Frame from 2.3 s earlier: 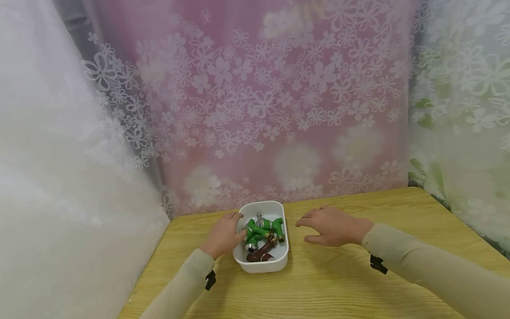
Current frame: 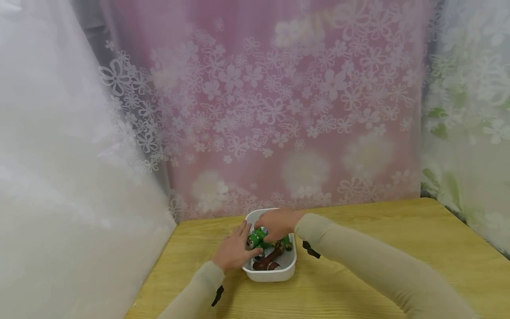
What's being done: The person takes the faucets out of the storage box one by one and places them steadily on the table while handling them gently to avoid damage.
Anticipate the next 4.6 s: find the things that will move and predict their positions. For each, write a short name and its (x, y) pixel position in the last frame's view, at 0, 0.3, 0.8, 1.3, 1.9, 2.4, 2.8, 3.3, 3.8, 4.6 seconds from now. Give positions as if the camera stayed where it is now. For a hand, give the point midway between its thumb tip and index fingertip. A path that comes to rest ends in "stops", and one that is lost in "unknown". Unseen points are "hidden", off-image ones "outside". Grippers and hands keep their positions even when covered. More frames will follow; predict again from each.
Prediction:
green faucet: (258, 236) (257, 239) (256, 239) (256, 239) (256, 238) (260, 233) (264, 228) (280, 227) (303, 226) (317, 231)
right hand: (264, 235) (261, 241) (261, 241) (263, 242) (262, 239) (263, 233) (266, 231) (284, 230) (307, 230) (321, 235)

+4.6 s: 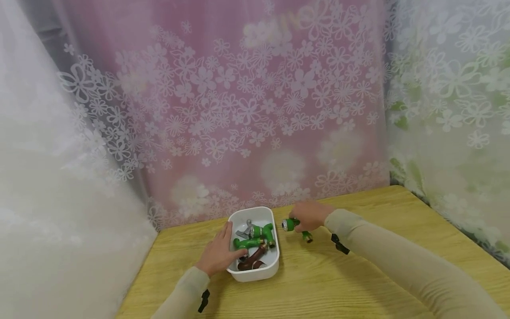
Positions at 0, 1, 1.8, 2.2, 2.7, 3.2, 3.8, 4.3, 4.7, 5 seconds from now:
green faucet: (296, 225) (293, 230) (289, 231) stops
right hand: (301, 229) (298, 233) (294, 232) (292, 231) (291, 231) (288, 226) (275, 219) (261, 224) (257, 228) (256, 229)

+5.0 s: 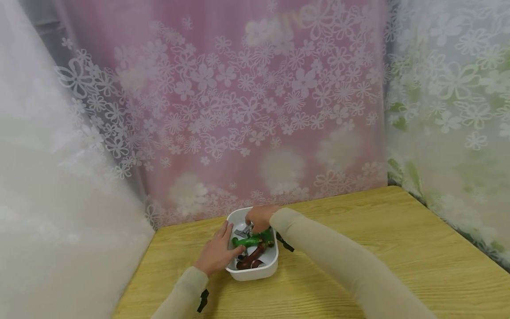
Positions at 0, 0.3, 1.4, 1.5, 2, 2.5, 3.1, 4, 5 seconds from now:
green faucet: (266, 235) (265, 235) (264, 236) (265, 236) (263, 234) (257, 228) (263, 223) (289, 224) (308, 223)
right hand: (255, 228) (256, 230) (256, 232) (256, 232) (253, 231) (249, 228) (256, 224) (280, 224) (300, 222)

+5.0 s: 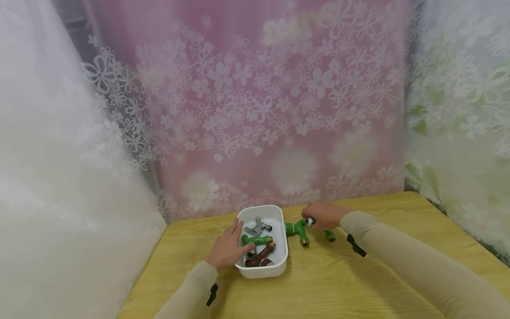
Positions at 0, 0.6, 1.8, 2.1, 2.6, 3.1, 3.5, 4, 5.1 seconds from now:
right hand: (312, 224) (312, 225) (310, 226) (308, 223) (296, 218) (281, 220) (270, 224) (262, 232) (253, 250)

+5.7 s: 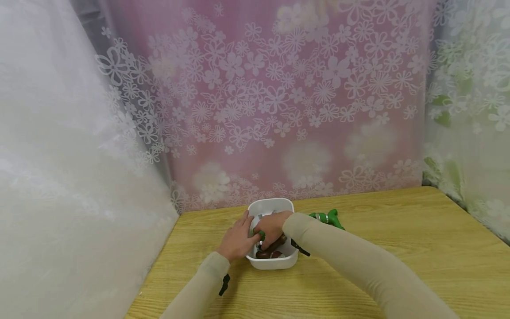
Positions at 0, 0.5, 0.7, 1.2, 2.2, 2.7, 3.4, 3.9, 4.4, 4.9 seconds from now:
green faucet: (261, 235) (263, 235) (264, 233) (266, 224) (293, 210) (315, 206) (339, 207) (348, 207) (350, 211) (354, 214)
right hand: (264, 244) (266, 243) (267, 240) (269, 231) (290, 217) (310, 213) (334, 211) (342, 211) (346, 214) (349, 216)

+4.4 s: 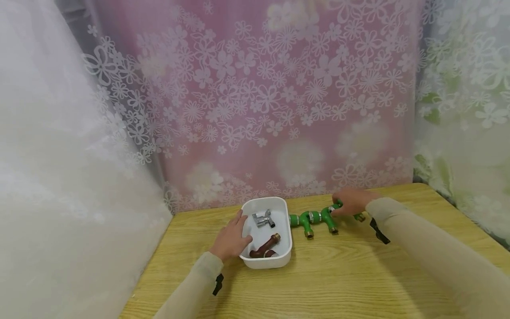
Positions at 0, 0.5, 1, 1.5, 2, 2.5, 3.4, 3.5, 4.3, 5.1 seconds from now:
right hand: (338, 212) (342, 214) (343, 217) (344, 216) (342, 214) (335, 208) (296, 208) (291, 208) (268, 212) (262, 216)

